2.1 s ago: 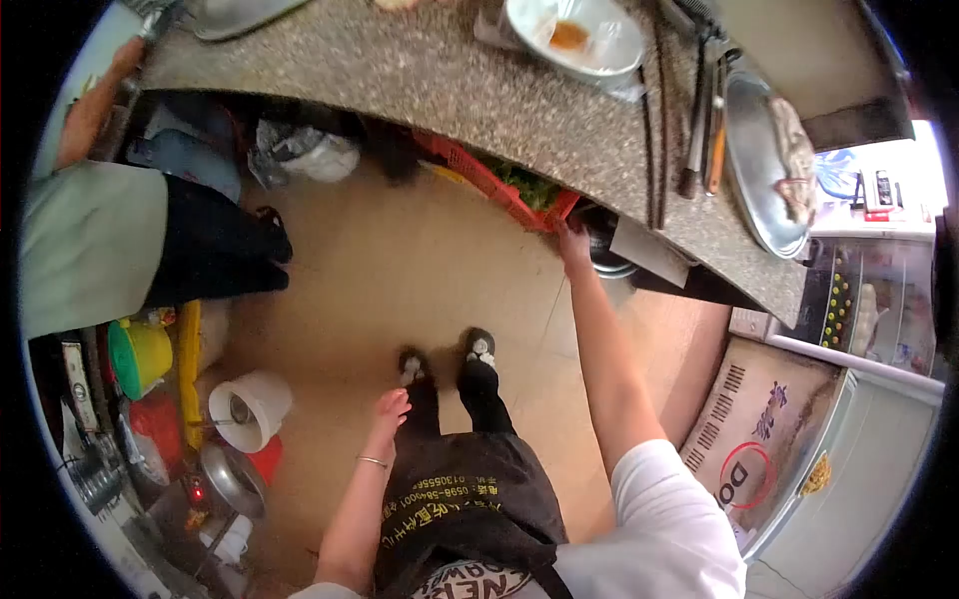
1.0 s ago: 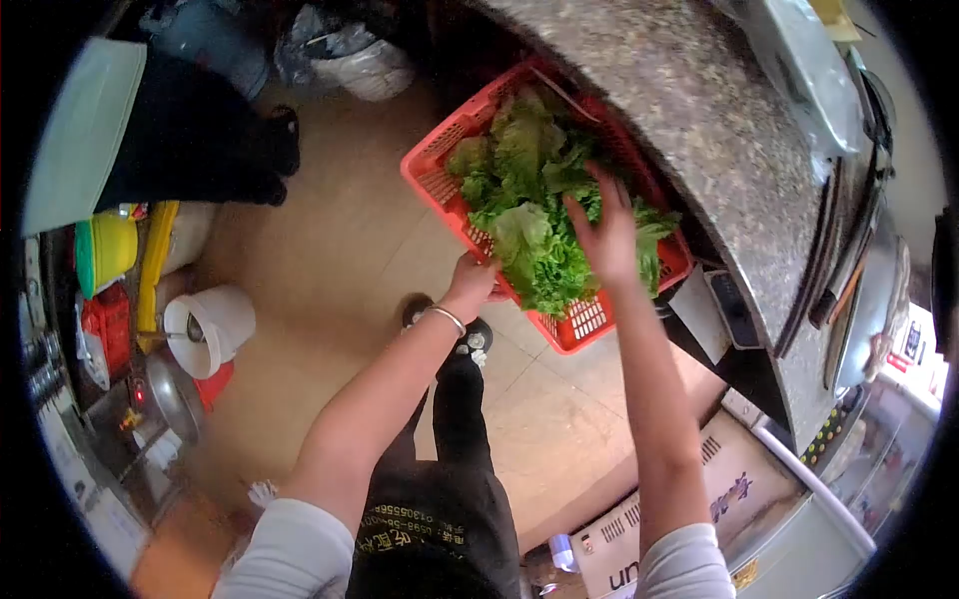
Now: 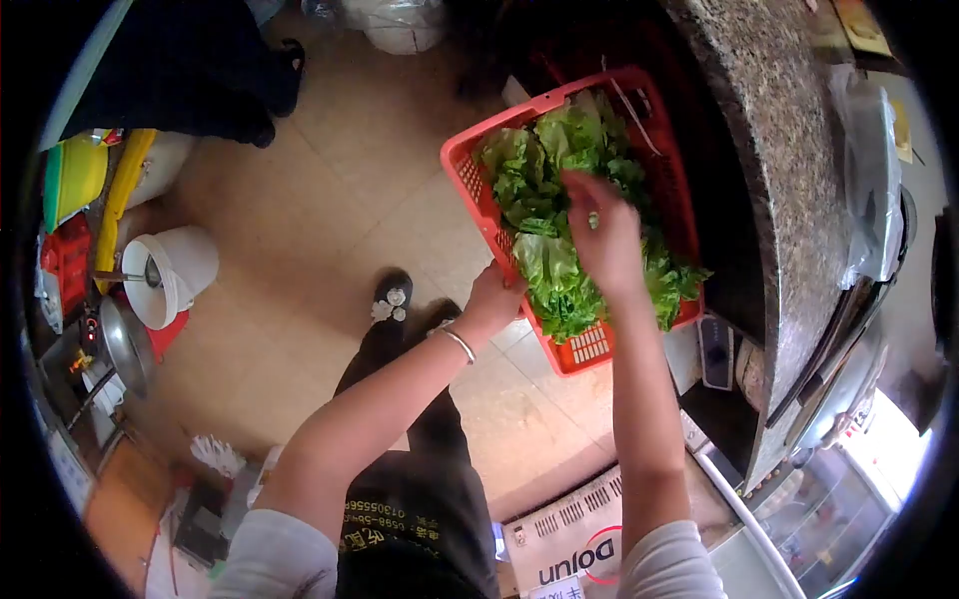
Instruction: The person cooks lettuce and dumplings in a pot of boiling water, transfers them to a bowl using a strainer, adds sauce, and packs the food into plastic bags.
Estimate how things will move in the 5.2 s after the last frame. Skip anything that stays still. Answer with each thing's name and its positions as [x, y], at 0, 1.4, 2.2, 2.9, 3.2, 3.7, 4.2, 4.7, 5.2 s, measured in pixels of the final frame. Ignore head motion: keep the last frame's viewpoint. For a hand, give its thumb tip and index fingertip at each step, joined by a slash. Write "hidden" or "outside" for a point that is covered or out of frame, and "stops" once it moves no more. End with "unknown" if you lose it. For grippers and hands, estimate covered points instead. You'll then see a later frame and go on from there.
red plastic basket of lettuce: [575, 219] [580, 215] [580, 215] [621, 171] [651, 165] [646, 141] [582, 121] [590, 119] hidden
bunch of lettuce leaves: [577, 157] [575, 178] [620, 215] [635, 456] [619, 452] [540, 228] [324, 260] [296, 308] [744, 585]
left hand: [524, 283]/[519, 269] [528, 274]/[524, 260] [526, 271]/[522, 257] [621, 162]/[610, 154] [642, 154]/[621, 126] [570, 262]/[555, 227] [330, 262]/[344, 240] [299, 305]/[315, 280] outside/[783, 504]
right hand: [582, 205]/[577, 170] [598, 190]/[604, 161] [634, 232]/[632, 210] [642, 477]/[638, 437] [622, 471]/[623, 435] [538, 312]/[575, 249] [617, 63]/[626, 52] [622, 50]/[630, 52] outside/[758, 578]

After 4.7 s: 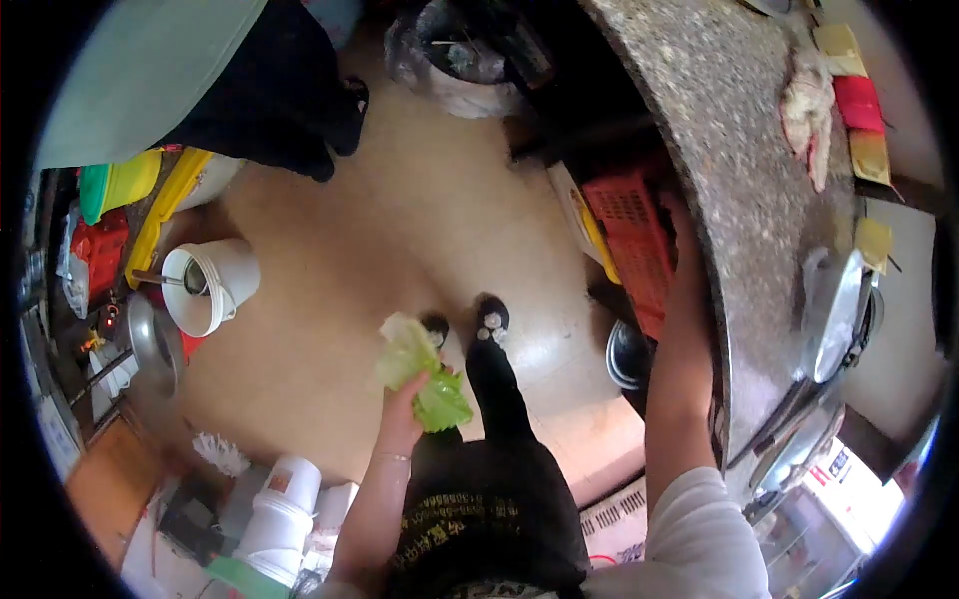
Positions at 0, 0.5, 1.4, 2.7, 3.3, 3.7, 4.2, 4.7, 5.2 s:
red plastic basket of lettuce: [632, 240] [774, 429] hidden hidden hidden hidden hidden hidden hidden
bunch of lettuce leaves: [421, 374] [712, 552] [831, 507] hidden hidden hidden hidden hidden hidden
large steel pot lid: [797, 446] [797, 446] [830, 451] [803, 435] [803, 435] [803, 435] [800, 439] [871, 439] [904, 345]
white cloth with red stripes: [814, 455] [814, 455] [838, 470] [809, 445] [809, 445] [809, 445] [806, 449] [888, 442] [927, 355]
wire strainer with wooden handle: [839, 371] [839, 371] [839, 371] [840, 366] [869, 379] [848, 476] [782, 547] [784, 517] [780, 517]
left hand: [425, 373]/[428, 350] [698, 534]/[705, 490] [830, 493]/[816, 462] [801, 452]/[784, 434] [814, 438]/[795, 423] [839, 475]/[837, 460] [816, 465]/[826, 452] unknown
right hand: [668, 194]/[672, 193] [686, 544]/[699, 525] [847, 469]/[846, 464] [786, 441]/[812, 432] [839, 452]/[841, 454] [767, 558]/[768, 555] [722, 578]/[724, 575] [756, 557]/[758, 546] [760, 561]/[761, 550]

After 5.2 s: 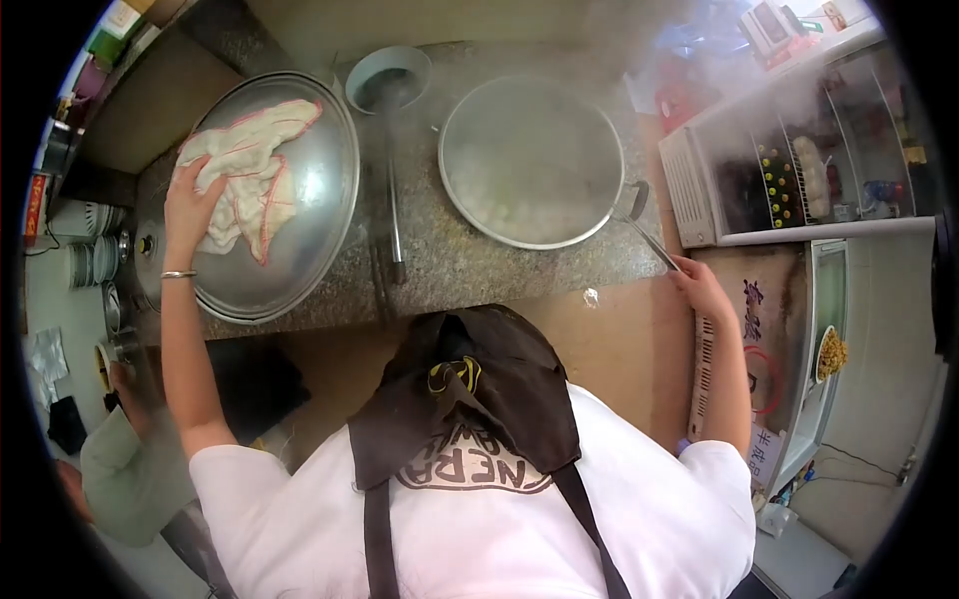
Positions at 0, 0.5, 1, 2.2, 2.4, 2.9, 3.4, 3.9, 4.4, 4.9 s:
large steel pot lid: [267, 195] [257, 214] [249, 232] [244, 242] [244, 244] [245, 247] [244, 247] [245, 249] [239, 251] [232, 252]
white cloth with red stripes: [250, 172] [236, 197] [227, 217] [225, 229] [225, 232] [227, 235] [227, 235] [227, 238] [220, 243] [213, 243]
wire strainer with wooden handle: [617, 219] [549, 204] [585, 225] [533, 199] [528, 188] [508, 186] [496, 234] [491, 213] [512, 186] [521, 210]
left hand: [221, 178]/[208, 156] [208, 207]/[195, 188] [201, 224]/[189, 206] [200, 239]/[187, 220] [200, 241]/[187, 222] [201, 245]/[187, 227] [203, 243]/[191, 226] [204, 246]/[191, 227] [197, 248]/[185, 230] [188, 253]/[177, 234]
right hand: [668, 273]/[667, 258] [606, 250]/[608, 241] [658, 269]/[661, 279] [572, 237]/[566, 246] [563, 216]/[559, 226] [542, 233]/[541, 245] [556, 269]/[547, 276] [533, 260]/[523, 266] [582, 268]/[561, 264] [585, 291]/[563, 285]

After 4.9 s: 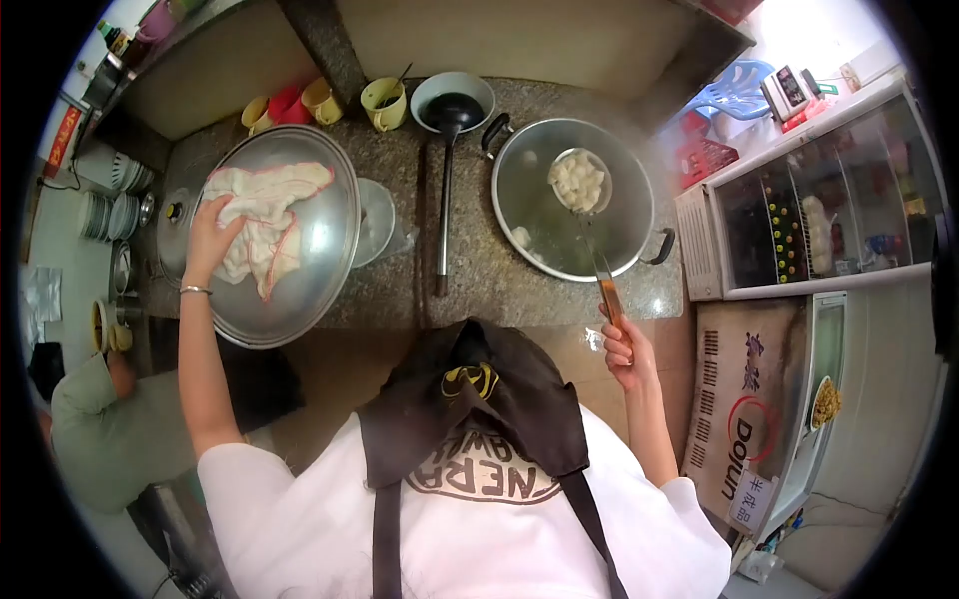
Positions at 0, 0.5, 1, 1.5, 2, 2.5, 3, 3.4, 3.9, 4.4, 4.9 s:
large steel pot lid: [277, 234] [246, 263] [235, 299] [231, 324] [234, 325] [254, 297] [274, 288] [286, 282] [280, 286] [258, 307] [242, 322]
white cloth with red stripes: [262, 219] [239, 246] [227, 280] [224, 304] [228, 307] [243, 286] [257, 277] [268, 271] [262, 277] [245, 299] [235, 309]
wire strainer with wooden handle: [589, 232] [577, 240] [549, 228] [401, 232] [408, 189] [579, 209] [596, 224] [584, 260] [619, 227] [594, 201] [410, 212]
left hand: [239, 219]/[229, 198] [216, 248]/[206, 227] [207, 286]/[196, 265] [207, 314]/[195, 295] [211, 314]/[199, 296] [222, 290]/[210, 271] [235, 285]/[224, 263] [244, 280]/[232, 259] [239, 286]/[226, 265] [225, 304]/[211, 286] [218, 319]/[206, 301]
right hand: [625, 314]/[605, 308] [611, 318]/[592, 310] [581, 332]/[569, 322] [466, 339]/[460, 311] [479, 326]/[478, 288] [581, 252]/[580, 260] [632, 291]/[633, 296] [645, 321]/[645, 325] [662, 303]/[660, 305] [635, 295]/[633, 297] [501, 328]/[498, 293]

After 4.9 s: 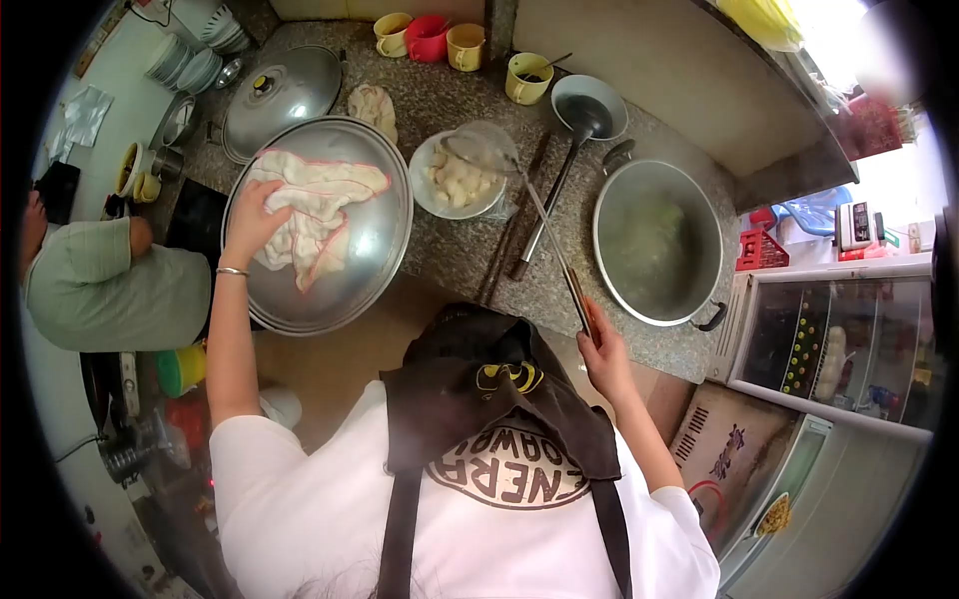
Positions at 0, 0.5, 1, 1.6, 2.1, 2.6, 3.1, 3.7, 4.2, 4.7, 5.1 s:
large steel pot lid: [318, 225] [317, 220] [331, 210] [527, 187] [666, 253] [663, 253] [666, 248] stops
white cloth with red stripes: [310, 208] [308, 207] [328, 196] [552, 181] [681, 257] [677, 251] [684, 247] [676, 247] [666, 263] [689, 230] [687, 240]
wire strainer with wooden handle: [530, 192] [693, 285] [689, 264] [606, 163] [577, 162] stops
left hand: [287, 209]/[280, 186] [287, 205]/[282, 181] [304, 192]/[302, 166] [566, 173]/[580, 147] [698, 256]/[708, 245] [692, 248]/[706, 239] [693, 247]/[709, 230] [658, 269]/[671, 245] [702, 241]/[698, 256] [714, 232]/[701, 234] [699, 251]/[678, 209]
right hand: [584, 336]/[592, 302] [667, 358]/[685, 342] [646, 361]/[674, 342] [558, 280]/[574, 266] [582, 358]/[586, 360] [570, 339]/[573, 340] [586, 321]/[591, 321] [701, 279]/[702, 270] [694, 258]/[681, 249] [700, 274]/[702, 260] [704, 262]/[730, 243]

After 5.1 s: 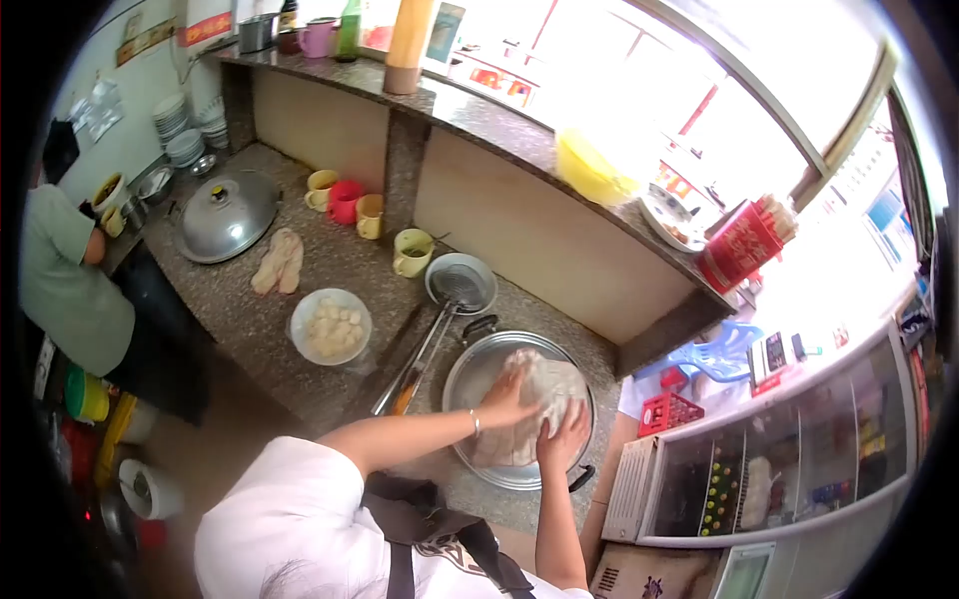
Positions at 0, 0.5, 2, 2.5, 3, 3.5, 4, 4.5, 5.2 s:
white cloth with red stripes: [533, 404] [509, 416] stops
squeeze bottle of brown sauce: [409, 39] [409, 39] [370, 327] [386, 331] [348, 321] [340, 301] [357, 311] [364, 331] [342, 326]
left hand: [537, 413]/[521, 375] [302, 434]/[305, 434] [203, 403]/[205, 407] [202, 425]/[205, 428] stops
right hand: [546, 423]/[574, 403] [480, 277]/[510, 246] [367, 341]/[358, 303] [380, 347]/[370, 311] [349, 329]/[338, 293] [336, 316]/[330, 281] [354, 324]/[350, 288] [359, 342]/[358, 306] [338, 338]/[331, 305]

